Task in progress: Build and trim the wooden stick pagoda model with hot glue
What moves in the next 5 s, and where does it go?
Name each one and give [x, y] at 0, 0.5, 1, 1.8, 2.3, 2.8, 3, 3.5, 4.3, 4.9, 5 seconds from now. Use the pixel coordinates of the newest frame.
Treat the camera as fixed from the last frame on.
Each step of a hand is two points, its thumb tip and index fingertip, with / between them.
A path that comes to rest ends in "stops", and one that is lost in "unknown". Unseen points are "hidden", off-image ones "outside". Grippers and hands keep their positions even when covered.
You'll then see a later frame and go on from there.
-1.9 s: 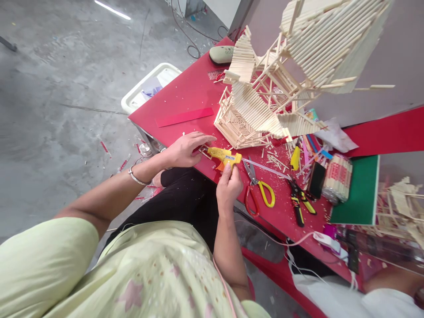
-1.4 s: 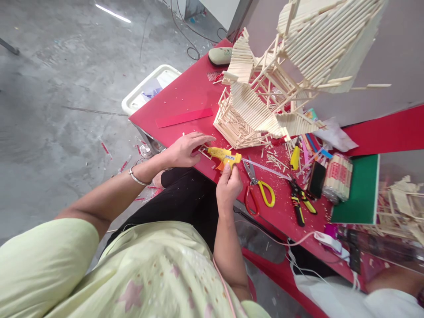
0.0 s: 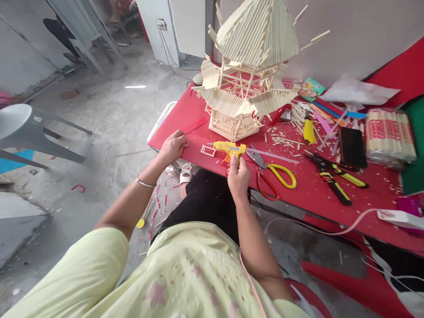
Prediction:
yellow hot glue gun: [231, 149] [246, 157] [235, 164] [238, 165] [239, 164] [239, 165] [239, 164] [238, 165] [236, 167] stops
short wooden stick piece: [191, 147] [201, 152] [206, 155] [211, 158] [213, 160] stops
left hand: [185, 144]/[189, 146] [202, 154]/[198, 149] [207, 159]/[203, 155] [213, 161]/[210, 160] [216, 162]/[212, 161] stops
right hand: [234, 156]/[231, 157] [245, 167]/[244, 167] [238, 170]/[236, 171] [241, 172]/[238, 174] [242, 172]/[238, 177] [241, 172]/[237, 177] [241, 172]/[237, 177] [239, 173]/[237, 178] [236, 176]/[236, 175] [237, 176]/[236, 179] [237, 176]/[236, 179]

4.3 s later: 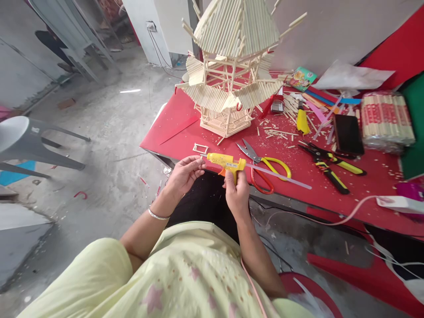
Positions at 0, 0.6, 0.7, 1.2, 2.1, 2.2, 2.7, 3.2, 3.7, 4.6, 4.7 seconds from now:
yellow hot glue gun: [227, 163] [227, 164] [227, 164] [226, 164] [226, 165] [226, 165] [225, 166] [223, 166] [222, 168] [218, 169] [217, 169]
right hand: [228, 171]/[229, 171] [228, 171]/[228, 175] [227, 172]/[228, 175] [227, 172]/[227, 175] [226, 174]/[227, 175] [226, 174]/[227, 175] [224, 175]/[227, 174] [223, 175]/[226, 173] [219, 176]/[223, 171] [215, 179]/[220, 175] [215, 179]/[219, 176]

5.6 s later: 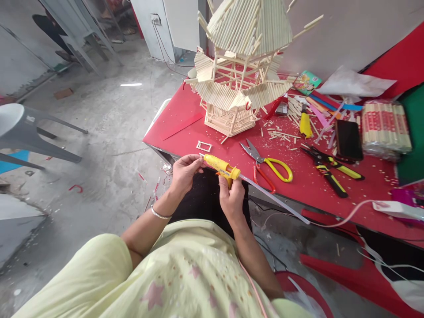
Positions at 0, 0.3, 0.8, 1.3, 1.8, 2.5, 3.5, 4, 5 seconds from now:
yellow hot glue gun: [223, 168] [228, 167] [230, 170] [227, 171] [227, 171] [228, 170] [228, 168] [230, 163] [238, 155]
short wooden stick piece: [201, 156] [201, 157] [199, 157] [198, 157] [197, 157] [198, 155] [196, 157] [198, 155] [205, 141]
left hand: [206, 159]/[203, 159] [203, 158]/[199, 158] [200, 156]/[198, 160] [200, 155]/[197, 161] [199, 156]/[196, 161] [200, 154]/[196, 159] [199, 155]/[197, 159] [199, 151]/[195, 154] [200, 143]/[201, 140]
right hand: [221, 177]/[223, 174] [224, 177]/[227, 172] [228, 180]/[230, 172] [225, 181]/[226, 173] [225, 181]/[227, 173] [225, 180]/[227, 172] [226, 178]/[228, 172] [228, 173]/[230, 171] [236, 163]/[237, 163]

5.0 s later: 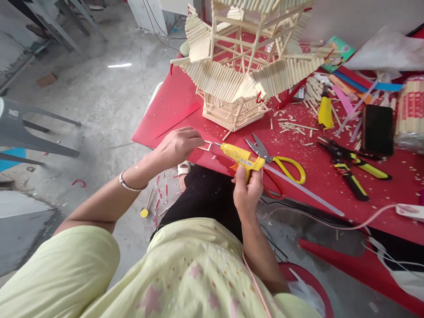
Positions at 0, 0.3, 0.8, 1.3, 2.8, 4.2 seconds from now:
yellow hot glue gun: [243, 158] [246, 157] [247, 157] [246, 156] [269, 166] [269, 166]
left hand: [196, 144]/[197, 141] [202, 143]/[207, 147] [205, 143]/[207, 149] [205, 145]/[207, 150] [194, 147]/[209, 148] [198, 148]/[204, 143]
right hand: [240, 167]/[241, 166] [243, 166]/[242, 166] [245, 165]/[242, 166] [245, 164]/[241, 167] [207, 150]/[209, 149] [203, 148]/[206, 147]

